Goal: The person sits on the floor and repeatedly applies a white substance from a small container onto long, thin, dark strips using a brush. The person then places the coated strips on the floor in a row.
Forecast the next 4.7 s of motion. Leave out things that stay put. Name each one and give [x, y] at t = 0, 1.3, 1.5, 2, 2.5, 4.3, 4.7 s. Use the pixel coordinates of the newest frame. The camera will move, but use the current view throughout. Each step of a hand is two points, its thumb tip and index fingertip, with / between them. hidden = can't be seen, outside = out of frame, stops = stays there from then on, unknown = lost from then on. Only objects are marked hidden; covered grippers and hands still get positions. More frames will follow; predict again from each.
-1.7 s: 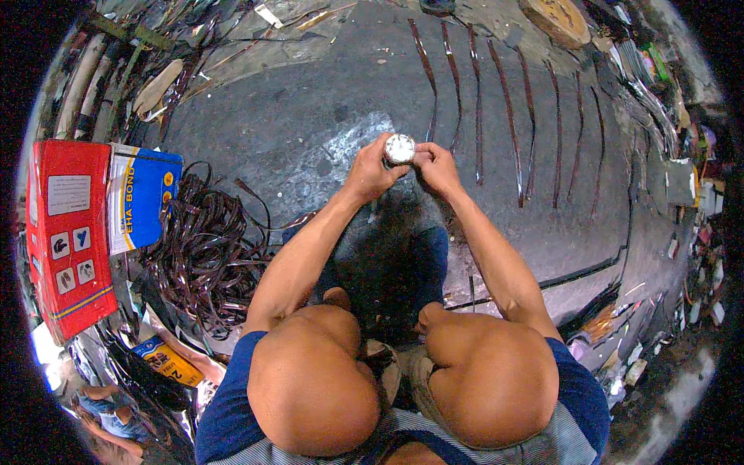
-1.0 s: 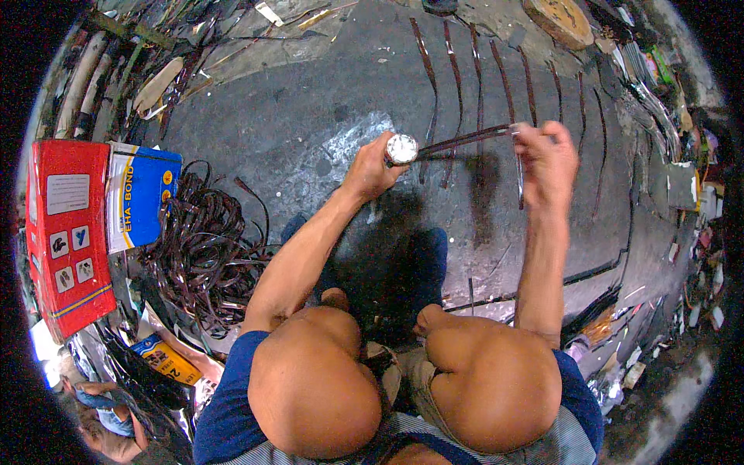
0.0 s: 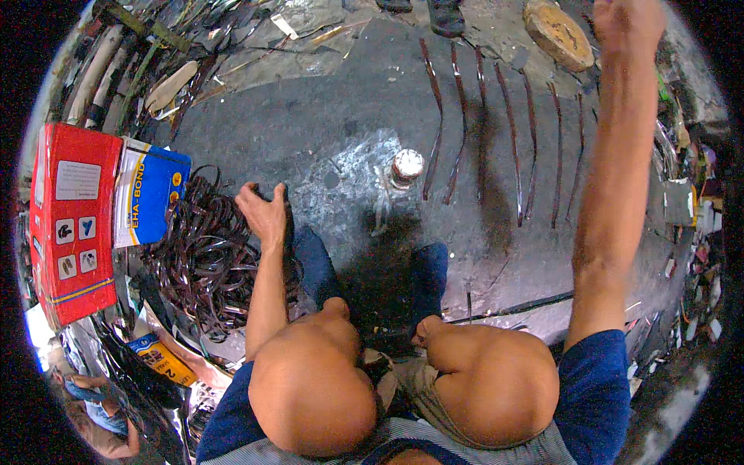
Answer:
small glue bottle: [406, 167] [419, 156] [438, 163] [422, 157] [403, 170] stops
long dark brown strip: hidden [375, 217] [371, 229] [341, 230] [421, 186] hidden [352, 106]
long dark brown strip: hidden hidden hidden hidden hidden [290, 266] [324, 238]
left hand: [277, 188]/[252, 186] [382, 186]/[392, 175] [375, 193]/[393, 181] [383, 181]/[377, 184] [409, 187]/[402, 155] [275, 259]/[275, 247] [313, 232]/[312, 223]

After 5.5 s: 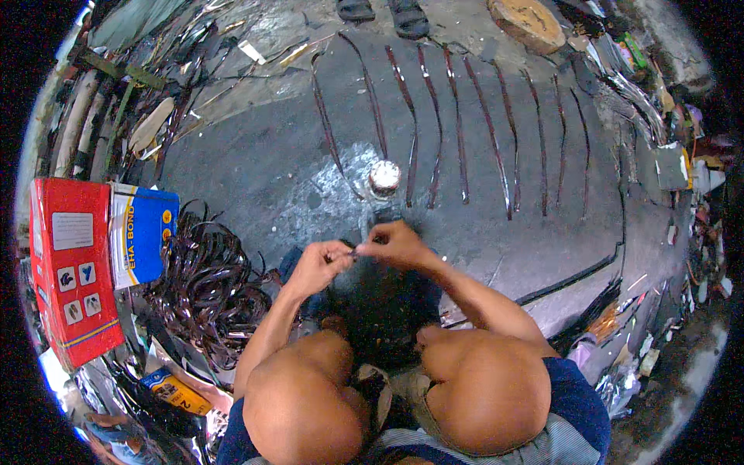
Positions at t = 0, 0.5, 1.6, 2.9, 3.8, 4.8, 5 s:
small glue bottle: [384, 179] [411, 168] [527, 130] [390, 178] [383, 177] [344, 177] [334, 189]
long dark brown strip: [352, 252] [337, 247] [332, 242] [329, 215] [532, 144] hidden hidden
left hand: [346, 262]/[351, 257] [351, 209]/[357, 198] [356, 208]/[360, 202] [397, 194]/[387, 164] [393, 190]/[383, 166] [321, 168]/[349, 169] [311, 181]/[341, 183]
right hand: [362, 251]/[370, 251] [413, 162]/[429, 154] [527, 128]/[544, 130] [405, 183]/[409, 168] [685, 136]/[682, 128] [616, 222]/[617, 225] [476, 182]/[475, 170]

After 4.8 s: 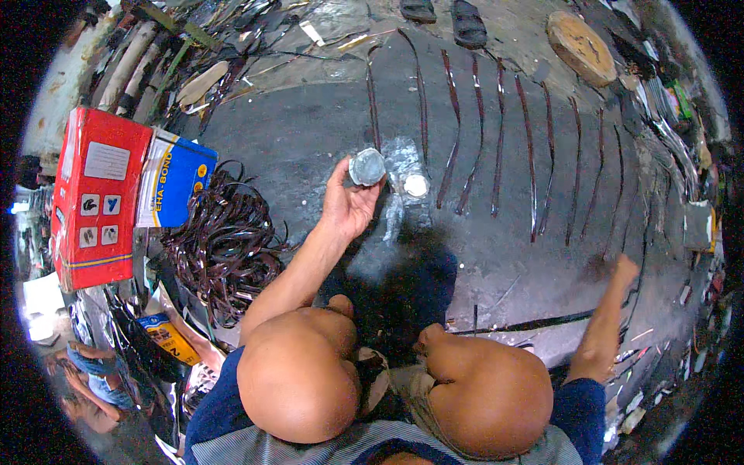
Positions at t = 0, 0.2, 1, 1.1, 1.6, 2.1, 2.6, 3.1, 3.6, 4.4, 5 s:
small glue bottle: [366, 169] [355, 178] [305, 145] [291, 127] stops
long dark brown strip: [530, 151] [530, 151] [530, 151] [530, 151] [530, 151] [530, 151] [522, 159] [567, 284] [569, 285] [502, 253] [493, 257]
small black hand tool: hidden hidden hidden hidden hidden hidden hidden [525, 314] [573, 315] [502, 274] [499, 283]
left hand: [344, 157]/[371, 163] [334, 168]/[362, 174] [291, 136]/[316, 144] [279, 122]/[304, 128] [269, 124]/[302, 131] [258, 185]/[261, 182] [417, 241]/[421, 218] [524, 306]/[541, 301] [574, 289]/[579, 278] [480, 234]/[480, 224] [466, 231]/[467, 228]
right hand: [618, 255]/[619, 258] [490, 193]/[491, 183] [437, 221]/[442, 219] [459, 248]/[471, 248] [486, 290]/[511, 297] [519, 266]/[525, 270] [506, 224]/[510, 231] [524, 303]/[520, 299] [566, 321]/[583, 300] [495, 275]/[506, 258] [486, 271]/[493, 262]

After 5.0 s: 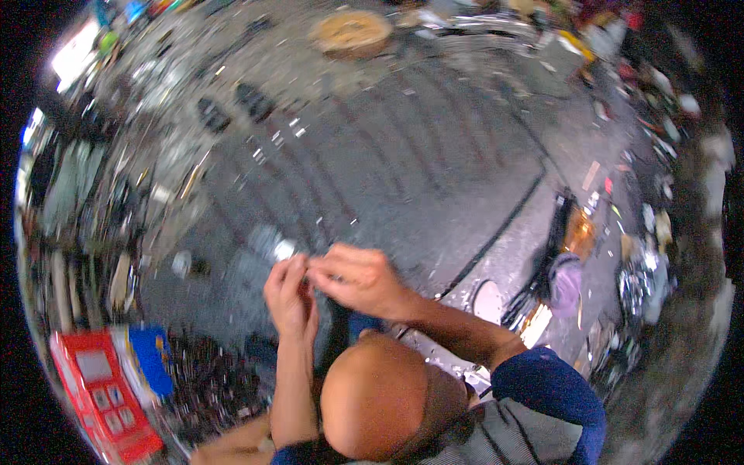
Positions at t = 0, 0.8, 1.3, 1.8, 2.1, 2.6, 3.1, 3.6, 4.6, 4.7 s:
long dark brown strip: [226, 225] [226, 225] [226, 225] [226, 225] [226, 225] [226, 225] [230, 233] [245, 268] [245, 284] [241, 289]
long dark brown strip: [307, 267] [234, 297] [239, 317] [233, 335] [237, 328] [329, 311] [260, 337] stops
small black hand tool: [339, 279] [338, 291] [399, 294] [428, 295] hidden hidden hidden [308, 269] [333, 287] [345, 287]
left hand: [298, 261]/[300, 258] [199, 271]/[200, 265] [166, 299]/[169, 297] [157, 318]/[158, 313] [165, 315]/[166, 312] [260, 277]/[256, 267] [281, 260]/[277, 250] [288, 264]/[289, 262] [197, 270]/[202, 267] [182, 276]/[185, 274]
right hand: [320, 279]/[316, 269] [314, 291]/[314, 282] [379, 301]/[375, 293] [414, 294]/[407, 287] [428, 283]/[422, 277] [437, 285]/[435, 273] [315, 273]/[306, 256] [298, 275]/[293, 263] [306, 293]/[305, 281] [320, 291]/[316, 281]

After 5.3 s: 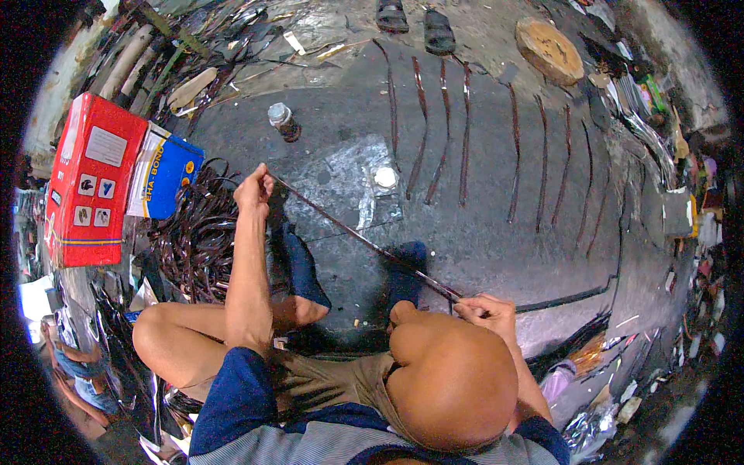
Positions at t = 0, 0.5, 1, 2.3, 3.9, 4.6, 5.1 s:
long dark brown strip: [392, 95] [392, 95] [389, 93] [394, 153] [395, 261] [362, 238] hidden
long dark brown strip: [363, 238] [383, 252] [383, 252] [383, 252] hidden hidden hidden
long dark brown strip: [425, 121] [425, 121] [425, 121] [425, 121] [425, 121] [415, 127] [409, 155]
small black hand tool: hidden hidden hidden [411, 191] hidden [448, 198] [422, 205]
left hand: [263, 164]/[265, 172] [399, 171]/[401, 165] [405, 169]/[406, 167] [379, 173]/[385, 165] [325, 182]/[315, 175] [437, 188]/[434, 176] [396, 189]/[397, 181]
right hand: [460, 308]/[463, 304] [448, 295]/[454, 283] [444, 246]/[441, 235] [390, 183]/[395, 170] [458, 305]/[463, 300] [433, 200]/[444, 175] [404, 201]/[408, 191]

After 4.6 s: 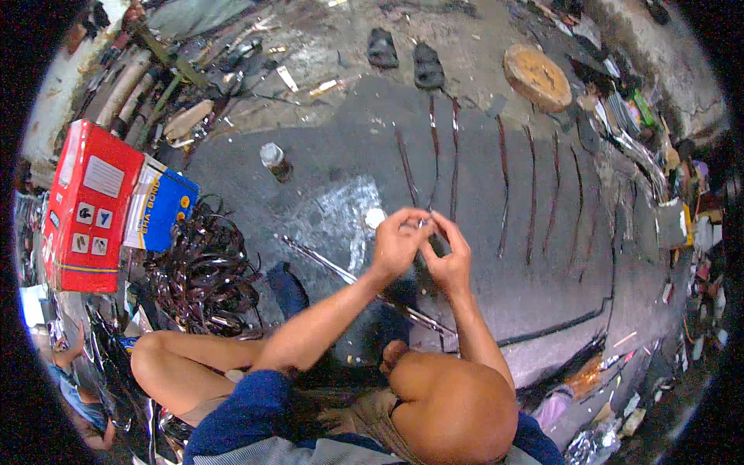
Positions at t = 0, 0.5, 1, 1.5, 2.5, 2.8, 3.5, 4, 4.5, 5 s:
long dark brown strip: [407, 169] [400, 198] [399, 216] [368, 227] [369, 283] [354, 276] hidden hidden hidden hidden
long dark brown strip: [436, 157] [436, 157] [436, 157] [436, 157] [436, 157] [436, 157] [423, 202] [423, 217] [434, 237] [378, 220]
small black hand tool: [438, 241] [412, 250] [419, 259] [440, 291] hidden hidden hidden [453, 264] [454, 264] [448, 289]
left hand: [427, 230]/[425, 218] [387, 233]/[388, 224] [387, 232]/[391, 228] [302, 177]/[305, 178] [361, 218]/[347, 208] [423, 240]/[418, 229] [452, 269]/[457, 252] [437, 243]/[430, 237] [425, 232]/[428, 229] [317, 173]/[320, 174]
right hand: [423, 242]/[434, 218] [394, 246]/[398, 236] [398, 250]/[403, 243] [416, 278]/[420, 272] [445, 333]/[452, 320] [445, 314]/[452, 299] [439, 269]/[448, 243] [436, 261]/[442, 247] [434, 250]/[437, 239] [424, 279]/[428, 269]

